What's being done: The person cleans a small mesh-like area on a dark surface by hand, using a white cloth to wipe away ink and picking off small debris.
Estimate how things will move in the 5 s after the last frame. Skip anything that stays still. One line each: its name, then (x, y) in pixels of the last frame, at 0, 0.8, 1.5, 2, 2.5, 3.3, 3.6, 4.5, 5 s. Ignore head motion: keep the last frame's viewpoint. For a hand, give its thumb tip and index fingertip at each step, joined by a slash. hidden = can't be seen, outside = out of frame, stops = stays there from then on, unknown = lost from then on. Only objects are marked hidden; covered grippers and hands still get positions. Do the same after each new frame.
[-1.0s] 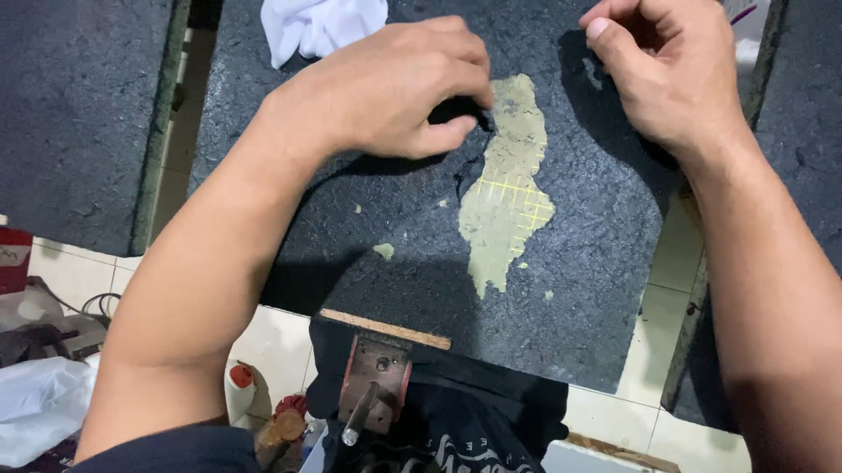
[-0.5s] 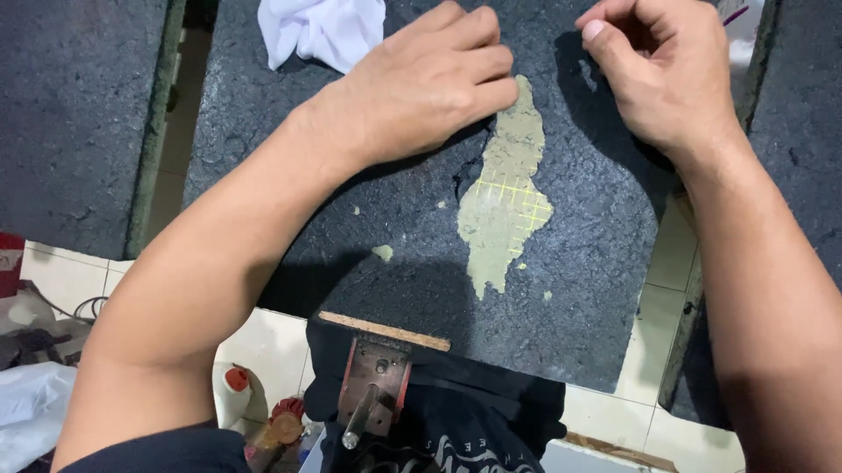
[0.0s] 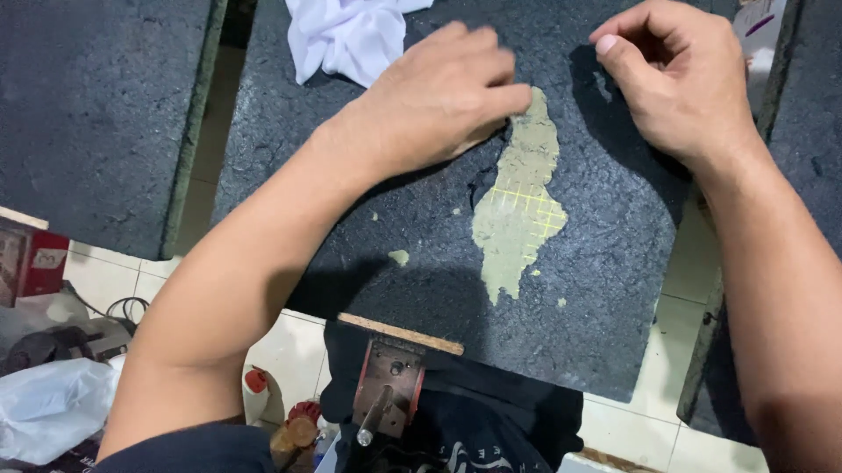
small strip of dark dried ink: hidden (505, 123) (497, 124) (497, 124) (500, 127) hidden hidden hidden (490, 130)
left hand: (514, 109)/(503, 103) (504, 136)/(497, 119) (473, 116)/(469, 95) (493, 122)/(508, 104) (494, 117)/(490, 116) (508, 146)/(550, 111) (498, 141)/(497, 142) (478, 143)/(484, 146) (479, 132)/(529, 72)
right hand: (606, 40)/(598, 44) (606, 39)/(598, 43) (606, 40)/(599, 46) (606, 42)/(597, 48) (629, 33)/(627, 35) (618, 43)/(609, 47) (620, 43)/(612, 49) (632, 37)/(620, 42) (628, 36)/(619, 39)

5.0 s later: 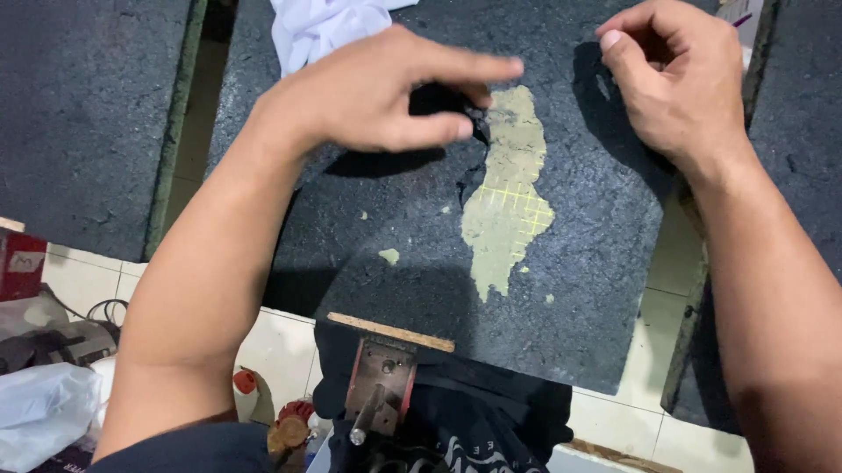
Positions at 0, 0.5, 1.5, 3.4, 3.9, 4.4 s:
small strip of dark dried ink: (480, 127) (470, 128) (479, 124) (469, 106) (468, 114) hidden
left hand: (469, 129)/(519, 70) (467, 117)/(505, 2) (497, 105)/(483, 84) unknown
right hand: (614, 33)/(605, 37) (484, 135)/(494, 110) (493, 160)/(502, 122) (478, 100)/(501, 108) (487, 105)/(497, 109) (599, 6)/(592, 44)

